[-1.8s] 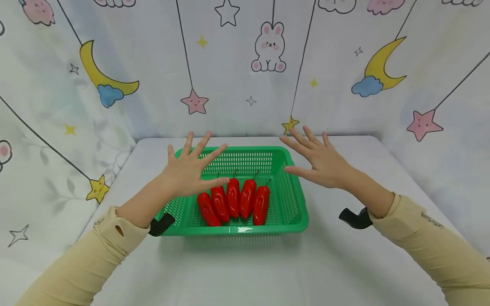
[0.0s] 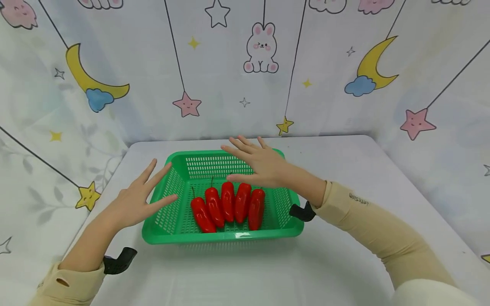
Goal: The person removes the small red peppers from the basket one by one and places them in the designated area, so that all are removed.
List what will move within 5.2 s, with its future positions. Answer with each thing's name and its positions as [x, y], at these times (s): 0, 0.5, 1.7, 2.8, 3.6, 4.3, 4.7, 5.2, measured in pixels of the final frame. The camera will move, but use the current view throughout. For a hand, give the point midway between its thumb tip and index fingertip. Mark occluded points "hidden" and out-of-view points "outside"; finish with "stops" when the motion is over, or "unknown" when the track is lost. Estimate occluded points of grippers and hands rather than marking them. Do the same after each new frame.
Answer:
red pepper: [202, 215] [202, 215] [202, 215] [202, 215] [201, 218] [198, 214] [196, 204] [201, 197]
left hand: [170, 180] [159, 186] [167, 180] [166, 186] stops

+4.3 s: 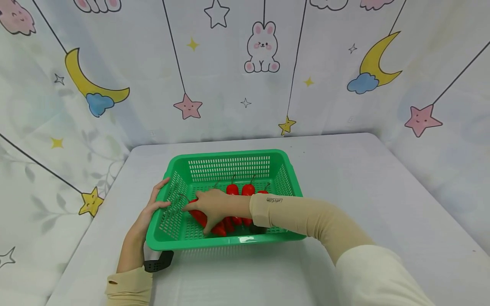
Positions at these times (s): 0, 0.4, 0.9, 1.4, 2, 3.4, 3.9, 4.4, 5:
red pepper: [202, 218] [200, 208] [204, 201] [210, 193] [229, 177] [281, 169] [292, 165] [307, 163] [322, 161]
right hand: [192, 223] [189, 214] [193, 206] [197, 196] [217, 180] [268, 165] [278, 160] [295, 157] [311, 155]

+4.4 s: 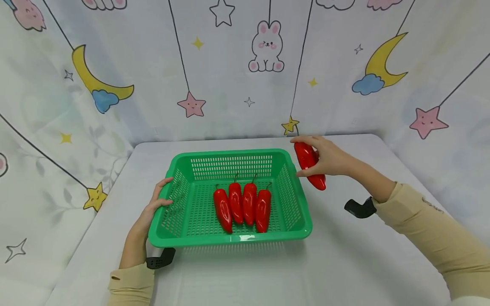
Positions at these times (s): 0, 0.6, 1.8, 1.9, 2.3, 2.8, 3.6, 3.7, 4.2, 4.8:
red pepper: [309, 164] [333, 159] [318, 173] [320, 175] [319, 180] [313, 185] [313, 189] [313, 189] [313, 188] [308, 184]
right hand: [297, 158] [313, 156] [312, 169] [312, 170] [311, 174] [305, 179] [305, 184] [305, 183] [304, 179] [312, 164]

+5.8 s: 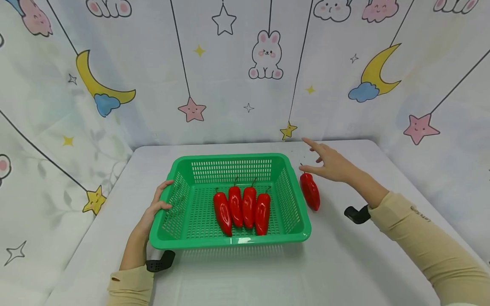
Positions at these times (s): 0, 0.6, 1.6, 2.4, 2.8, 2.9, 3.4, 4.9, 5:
right hand: [304, 154] [291, 152] [256, 151] [234, 157] [225, 164] [223, 167] [218, 176] [212, 199] [212, 201]

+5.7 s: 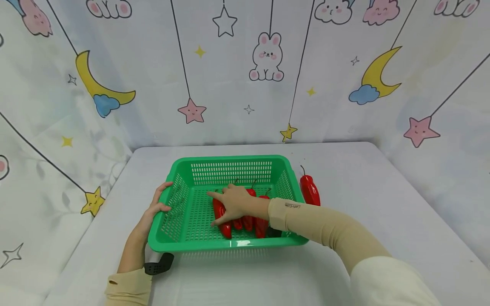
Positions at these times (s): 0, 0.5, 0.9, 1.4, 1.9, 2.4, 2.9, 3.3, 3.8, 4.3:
red pepper: [221, 217] [221, 216] [219, 217] [217, 213] [215, 210] [215, 203] [218, 199] [220, 193] [224, 188] [232, 184]
right hand: [210, 208] [210, 211] [210, 212] [208, 210] [205, 205] [205, 198] [208, 195] [209, 189] [212, 184] [221, 178]

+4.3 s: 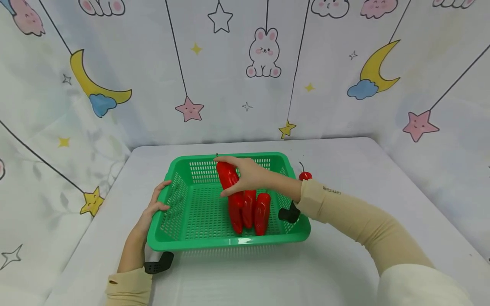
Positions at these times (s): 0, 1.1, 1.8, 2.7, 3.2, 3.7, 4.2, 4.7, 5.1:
red pepper: [230, 182] [253, 172] [268, 168] [287, 164] [298, 161] [310, 164] [316, 169] [325, 173] [326, 176]
right hand: [218, 177] [242, 165] [259, 161] [279, 157] [290, 154] [302, 156] [309, 161] [319, 166] [320, 169]

